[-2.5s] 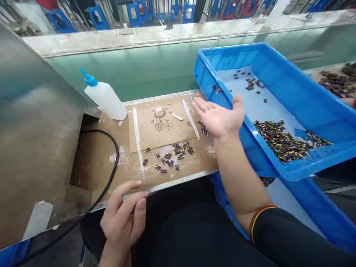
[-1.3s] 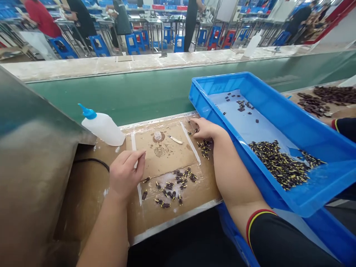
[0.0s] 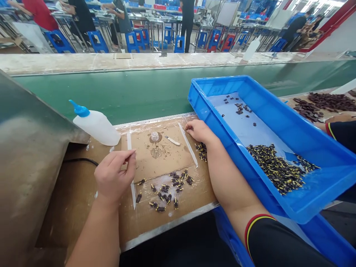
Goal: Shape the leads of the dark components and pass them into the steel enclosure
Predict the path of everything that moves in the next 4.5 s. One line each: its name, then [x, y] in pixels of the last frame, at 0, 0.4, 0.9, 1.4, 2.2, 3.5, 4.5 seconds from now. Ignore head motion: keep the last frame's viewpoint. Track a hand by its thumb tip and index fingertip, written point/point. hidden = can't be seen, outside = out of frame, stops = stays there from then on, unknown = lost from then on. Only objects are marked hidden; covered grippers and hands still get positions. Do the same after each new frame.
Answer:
left hand: [133, 156]/[136, 151] [141, 160]/[143, 157] [168, 179]/[170, 182] [159, 182]/[164, 185] [162, 198]/[168, 199] [155, 162]/[156, 161] [149, 161]/[149, 159]
right hand: [188, 130]/[185, 130] [195, 112]/[187, 110] [176, 141]/[175, 137] [182, 174]/[180, 177] [181, 163]/[180, 164] [214, 120]/[207, 115] [270, 191]/[250, 158]

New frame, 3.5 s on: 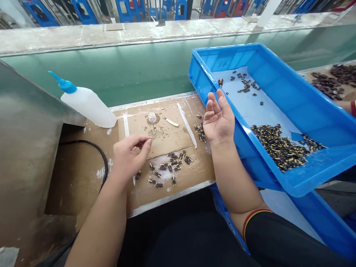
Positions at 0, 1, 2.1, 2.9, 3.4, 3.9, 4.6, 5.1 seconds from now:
handful of dark components with gold leads: hidden [271, 153] [313, 134] [175, 179] [161, 184] stops
left hand: [151, 141]/[152, 141] [143, 140]/[143, 138] [144, 140]/[145, 138] [137, 187]/[151, 165] [131, 197]/[139, 177] [113, 206]/[136, 173] [154, 194]/[140, 172] [150, 195]/[141, 171]
right hand: [215, 94]/[207, 90] [269, 169]/[252, 138] [318, 126]/[319, 116] [184, 158]/[179, 162] [173, 161]/[166, 165] [179, 159]/[173, 163] [180, 159]/[172, 162] [179, 160]/[166, 155]

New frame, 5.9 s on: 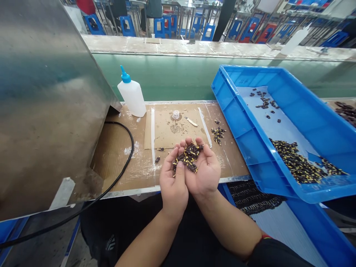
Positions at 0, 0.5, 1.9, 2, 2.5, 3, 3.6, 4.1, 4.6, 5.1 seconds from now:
handful of dark components with gold leads: [188, 157] [188, 157] [183, 161] [182, 162] [178, 163] stops
left hand: [181, 160]/[177, 149] [172, 159]/[176, 156] [160, 162]/[167, 148] [159, 162]/[166, 148] [183, 164]/[165, 147] [181, 168]/[165, 149] [145, 170]/[164, 148] [147, 169]/[167, 148] [161, 167]/[168, 147] [158, 168]/[169, 146]
right hand: [204, 145]/[199, 141] [203, 147]/[199, 144] [190, 158]/[190, 132] [191, 158]/[189, 132] [190, 158]/[187, 133] [193, 157]/[190, 131] [196, 154]/[195, 131] [194, 155]/[194, 130] [194, 155]/[197, 129] [197, 154]/[201, 129]

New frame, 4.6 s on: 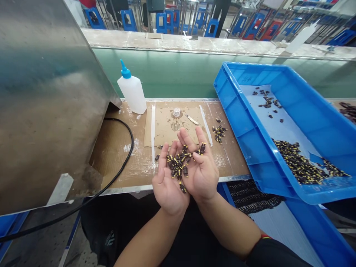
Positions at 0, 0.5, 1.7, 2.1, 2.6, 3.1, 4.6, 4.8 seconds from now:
handful of dark components with gold leads: [179, 162] [178, 162] [177, 157] [177, 157] [174, 157] [173, 157] [165, 157] [167, 157]
small dark component with gold lead: [182, 188] [183, 187] [184, 179] [181, 179] [178, 179] [179, 180] [168, 179] [205, 160]
left hand: [160, 164]/[168, 145] [157, 165]/[169, 144] [157, 152]/[171, 140] [155, 151]/[171, 140] [151, 152]/[168, 141] [151, 154]/[170, 140] [138, 157]/[159, 139] [141, 153]/[160, 138]
right hand: [194, 153]/[198, 127] [198, 153]/[202, 126] [186, 154]/[183, 126] [198, 153]/[201, 128] [205, 135]/[187, 124] [177, 161]/[172, 165] [174, 183]/[174, 185] [206, 159]/[204, 164]

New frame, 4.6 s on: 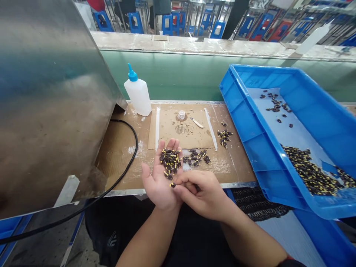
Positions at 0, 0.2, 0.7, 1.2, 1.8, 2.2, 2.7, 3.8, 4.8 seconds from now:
handful of dark components with gold leads: [170, 162] [171, 161] [181, 155] [174, 146] [177, 151] [178, 154] [175, 156] [175, 156] [172, 158]
small dark component with gold lead: [172, 185] [211, 167] hidden hidden hidden hidden hidden hidden hidden
left hand: [143, 161]/[164, 142] [146, 157]/[165, 141] [176, 145]/[176, 139] [180, 139]/[177, 136] [185, 155]/[191, 148] [184, 159]/[184, 145] [217, 232]/[213, 187] [172, 177]/[173, 162] [176, 178]/[174, 159]
right hand: [178, 189]/[178, 191] [212, 166]/[210, 170] [225, 148]/[219, 154] unknown

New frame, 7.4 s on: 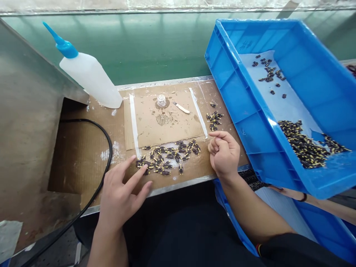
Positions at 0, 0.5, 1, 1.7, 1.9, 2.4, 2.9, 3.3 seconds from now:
left hand: [147, 181]/[147, 167] [138, 177]/[135, 167] [132, 178]/[135, 174] [134, 182]/[139, 174] [127, 182]/[131, 174] [118, 183]/[125, 175] [116, 183]/[124, 176] [145, 179]/[135, 161]

